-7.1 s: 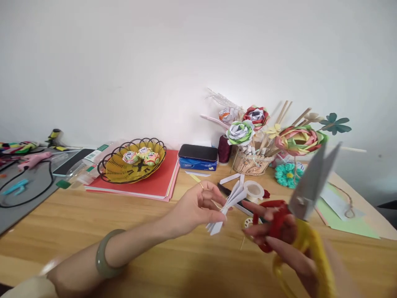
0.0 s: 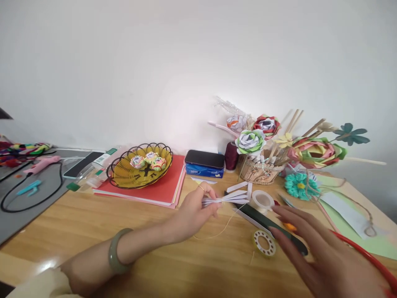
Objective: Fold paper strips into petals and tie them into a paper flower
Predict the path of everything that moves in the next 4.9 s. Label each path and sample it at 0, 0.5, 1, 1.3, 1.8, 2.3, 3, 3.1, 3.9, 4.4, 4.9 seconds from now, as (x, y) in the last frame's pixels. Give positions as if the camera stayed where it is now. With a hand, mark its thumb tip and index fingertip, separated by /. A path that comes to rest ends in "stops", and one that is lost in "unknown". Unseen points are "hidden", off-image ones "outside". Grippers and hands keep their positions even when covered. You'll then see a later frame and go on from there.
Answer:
folded white paper petal bundle: (225, 199) (218, 195) (208, 184) (211, 184) (212, 188) (212, 187) (211, 183) (210, 182) (213, 186) stops
left hand: (218, 204)/(213, 201) (222, 191)/(225, 193) (213, 179)/(217, 183) (215, 188)/(221, 185) (218, 200)/(224, 186) (219, 198)/(229, 181) (217, 189)/(226, 177) (217, 189)/(225, 178) (218, 200)/(223, 175) (212, 209)/(221, 166) (205, 193)/(212, 179)
right hand: (266, 227)/(264, 200) (225, 177)/(220, 176) (212, 197)/(207, 167) (214, 198)/(211, 171) (217, 197)/(216, 178) (219, 190)/(214, 181) (223, 186)/(219, 175) (224, 186)/(220, 176) (220, 188)/(215, 182) (225, 190)/(217, 187) (223, 191)/(214, 188)

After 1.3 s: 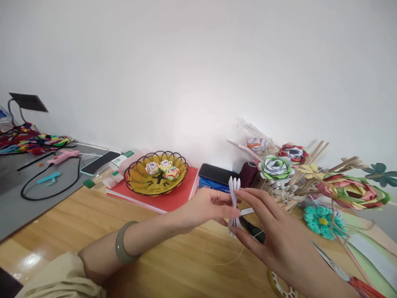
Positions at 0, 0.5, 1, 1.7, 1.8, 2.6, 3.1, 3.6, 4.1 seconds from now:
left hand: (242, 212)/(244, 209) (243, 226)/(247, 210) (244, 224)/(253, 206) (244, 214)/(250, 202) (244, 214)/(249, 202) (241, 225)/(244, 198) (233, 233)/(243, 188) (225, 214)/(233, 201) (230, 212)/(233, 206)
right hand: (236, 222)/(235, 192) (239, 221)/(239, 201) (242, 214)/(237, 204) (246, 211)/(242, 198) (247, 211)/(243, 199) (243, 212)/(236, 204) (246, 214)/(236, 209) (245, 216)/(234, 210) (243, 217)/(234, 209)

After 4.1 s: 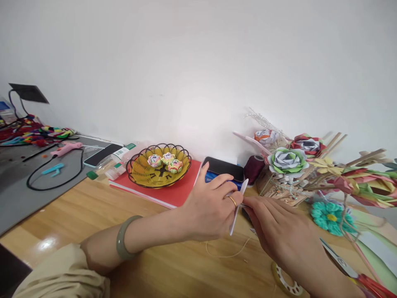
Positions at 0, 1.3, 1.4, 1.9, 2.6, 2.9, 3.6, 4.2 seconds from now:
folded white paper petal bundle: (239, 204) (242, 216) (241, 215) (239, 200) (242, 193) (235, 183) (238, 190) (234, 206)
left hand: (237, 207)/(239, 201) (230, 206)/(237, 212) (232, 206)/(236, 212) (234, 202)/(233, 197) (239, 196)/(242, 192) (240, 194)/(239, 188) (240, 191)/(238, 187) (235, 197)/(236, 194)
right hand: (250, 212)/(240, 204) (254, 217)/(252, 229) (252, 216)/(252, 229) (246, 210)/(239, 201) (249, 201)/(245, 189) (262, 193)/(266, 188) (243, 203)/(243, 200) (241, 203)/(246, 207)

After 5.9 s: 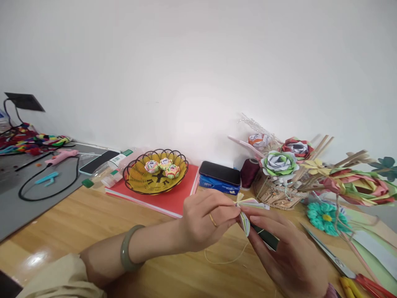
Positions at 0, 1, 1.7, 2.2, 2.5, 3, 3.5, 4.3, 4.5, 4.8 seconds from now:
folded white paper petal bundle: (243, 214) (230, 208) (232, 210) (229, 211) (230, 214) (233, 218) (235, 204) (234, 193) (233, 187) (236, 195)
left hand: (237, 214)/(241, 215) (220, 216)/(218, 216) (225, 209)/(237, 189) (227, 213)/(226, 206) (228, 217)/(230, 212) (227, 213)/(223, 215) (230, 205)/(233, 183) (225, 200)/(231, 193) (222, 199)/(227, 191) (239, 222)/(236, 199)
right hand: (251, 226)/(245, 219) (230, 235)/(238, 207) (247, 211)/(243, 212) (235, 215)/(228, 212) (233, 215)/(230, 213) (242, 220)/(236, 226) (240, 210)/(234, 198) (248, 197)/(249, 182) (247, 202)/(249, 184) (248, 200)/(244, 198)

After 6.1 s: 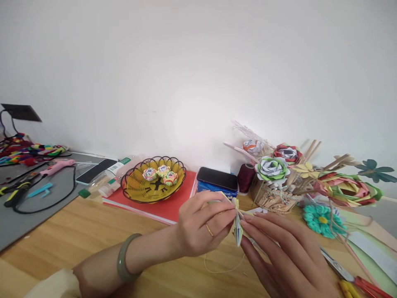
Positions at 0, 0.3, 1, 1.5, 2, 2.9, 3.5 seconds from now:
folded white paper petal bundle: (238, 218) (238, 218) (239, 222) (242, 221) (240, 223) (235, 234) (234, 237)
left hand: (232, 219)/(237, 212) (233, 219)/(237, 216) (229, 221)/(236, 226) (233, 215)/(238, 217) (238, 222)/(231, 221) (238, 228)/(227, 217) (236, 233)/(233, 224)
right hand: (246, 234)/(242, 227) (248, 234)/(243, 230) (260, 239)/(244, 231) (255, 227)/(243, 223) (249, 223)/(240, 225) (238, 224)/(236, 224) (235, 228)/(232, 224)

